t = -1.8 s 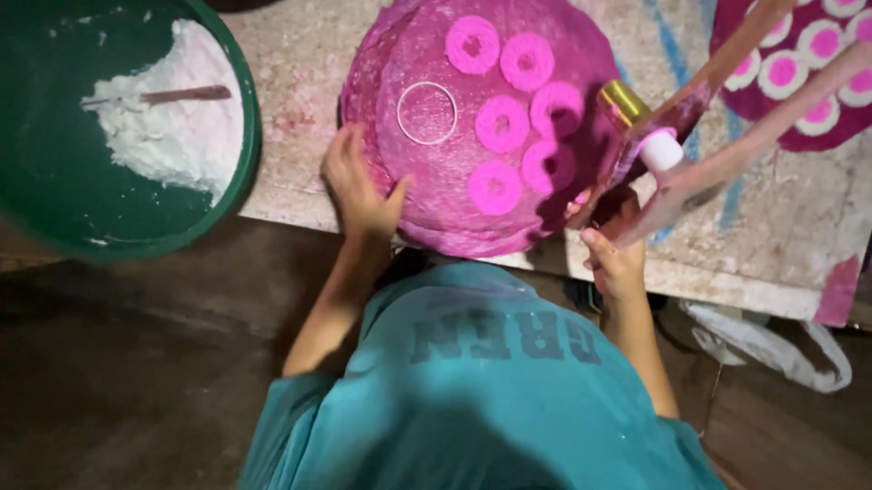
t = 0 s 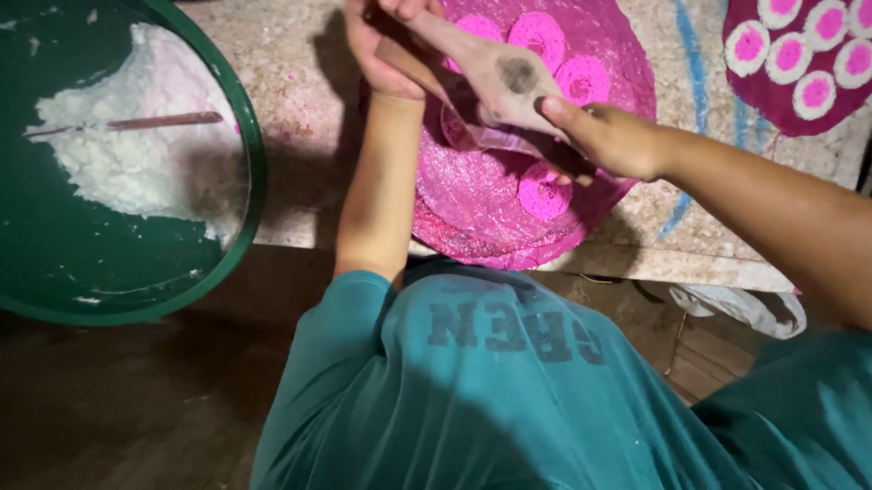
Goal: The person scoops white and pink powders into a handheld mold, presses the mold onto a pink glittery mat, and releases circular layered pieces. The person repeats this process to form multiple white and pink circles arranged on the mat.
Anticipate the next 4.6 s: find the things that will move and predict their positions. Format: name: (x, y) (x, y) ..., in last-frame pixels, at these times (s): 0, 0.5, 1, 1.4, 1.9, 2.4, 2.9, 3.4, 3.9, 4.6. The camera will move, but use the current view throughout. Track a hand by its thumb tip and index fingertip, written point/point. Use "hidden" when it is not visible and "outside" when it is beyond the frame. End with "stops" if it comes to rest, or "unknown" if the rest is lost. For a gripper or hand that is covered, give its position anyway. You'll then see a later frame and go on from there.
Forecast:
wooden press with wide brass nozzle, pink-stained: (507, 88) (509, 63) (583, 58) (698, 101) (686, 129) (508, 140) (484, 146) (468, 133) (484, 114) (656, 114)
thin white ring: (467, 122) (467, 122) (467, 122) (459, 114) (460, 174) (442, 184) (442, 184) (442, 184) (442, 184) (455, 178)
right hand: (554, 103)/(552, 166) (542, 92)/(550, 115) (624, 85)/(603, 129) (742, 166)/(649, 144) (720, 200)/(643, 163) (551, 156)/(551, 204) (521, 160)/(540, 185) (499, 155)/(512, 167) (518, 137)/(533, 131) (673, 173)/(622, 164)

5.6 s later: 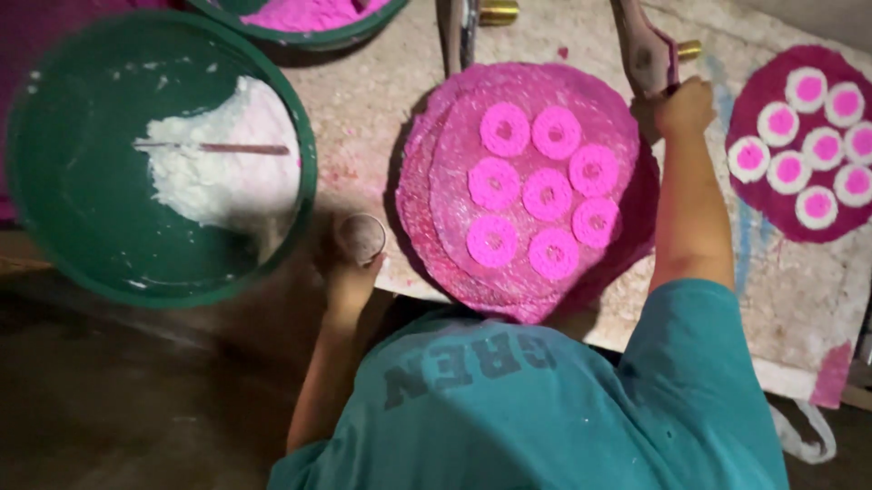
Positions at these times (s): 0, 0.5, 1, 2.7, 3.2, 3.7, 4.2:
wooden press with wide brass nozzle, pink-stained: (647, 57) (581, 70) stops
wooden press with narrow brass nozzle, dark-edged: (461, 27) outside hidden (535, 119) (534, 110) (548, 96) (318, 371)
thin white ring: (361, 237) (304, 199) hidden (116, 297) stops
left hand: (384, 257)/(335, 221) (340, 234)/(302, 194) (375, 165)/(352, 124) unknown
right hand: (648, 84)/(691, 70) (416, 31)/outside unknown

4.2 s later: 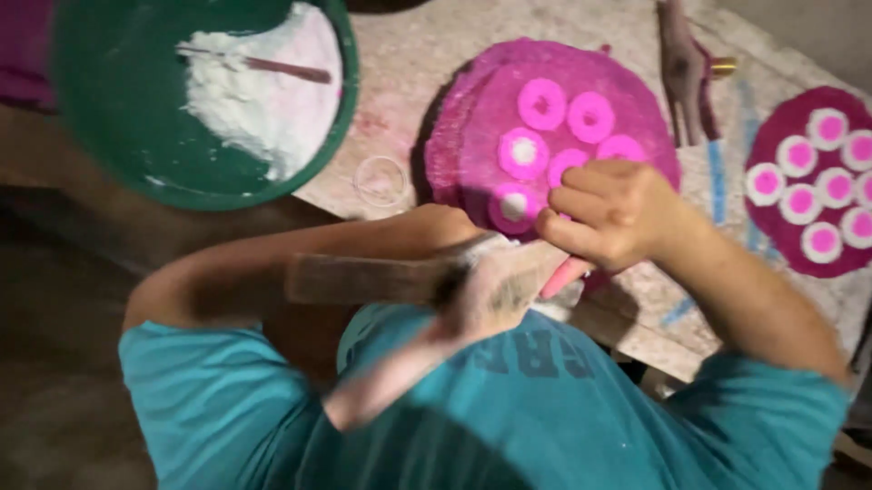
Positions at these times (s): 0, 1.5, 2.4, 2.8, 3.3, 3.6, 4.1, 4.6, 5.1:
wooden press with narrow brass nozzle, dark-edged: (477, 283) (36, 93) (32, 83) (117, 107) (140, 89) (137, 92) (102, 90) (59, 84) (92, 54)
brown-handled spatula for white dough: (262, 64) (306, 89) (357, 167) (332, 105) (255, 87) (268, 72) (247, 85) (196, 54) (205, 61)
left hand: (475, 235)/(494, 205) (89, 101)/(85, 100) (64, 70)/(29, 41) (149, 100)/(94, 39) (179, 120)/(160, 79) (179, 113)/(159, 65) (135, 92)/(97, 32) (84, 70)/(12, 5) (141, 59)/(98, 2)
right hand: (534, 293)/(539, 224) (248, 82)/(213, 78) (293, 162)/(278, 164) (269, 82)/(251, 87) (205, 98)/(152, 61) (209, 56)/(174, 36) (253, 102)/(228, 77) (213, 63)/(165, 22) (192, 77)/(152, 36)

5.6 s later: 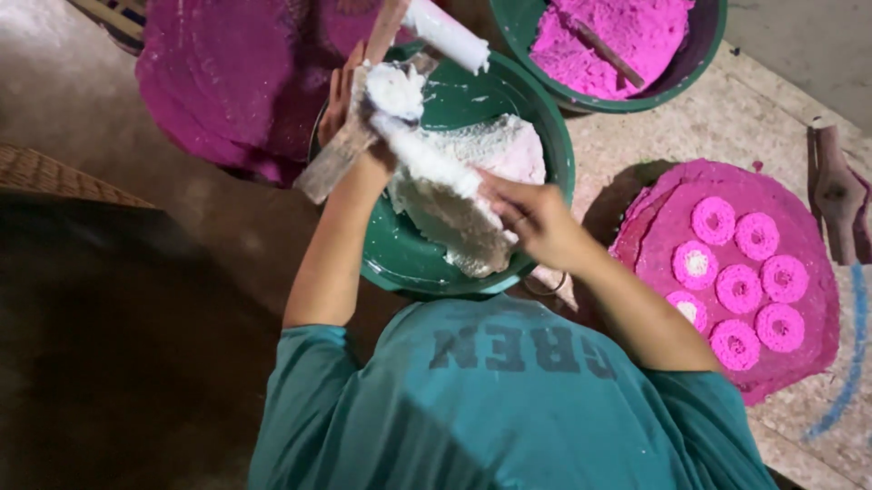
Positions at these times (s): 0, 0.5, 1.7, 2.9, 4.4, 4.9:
wooden press with narrow brass nozzle, dark-edged: (376, 98) (391, 108) (643, 272) (840, 360) (798, 258) (774, 216)
brown-handled spatula for white dough: (447, 167) (480, 158) (512, 194) stops
left hand: (405, 105)/(384, 58) (386, 73)/(376, 19) (607, 292)/(618, 262) (782, 242)/(823, 248) unknown
right hand: (497, 205)/(481, 172) (512, 190)/(498, 164) (815, 315)/(825, 233) outside/(819, 430) (858, 295)/(794, 296) (816, 250)/(790, 285)

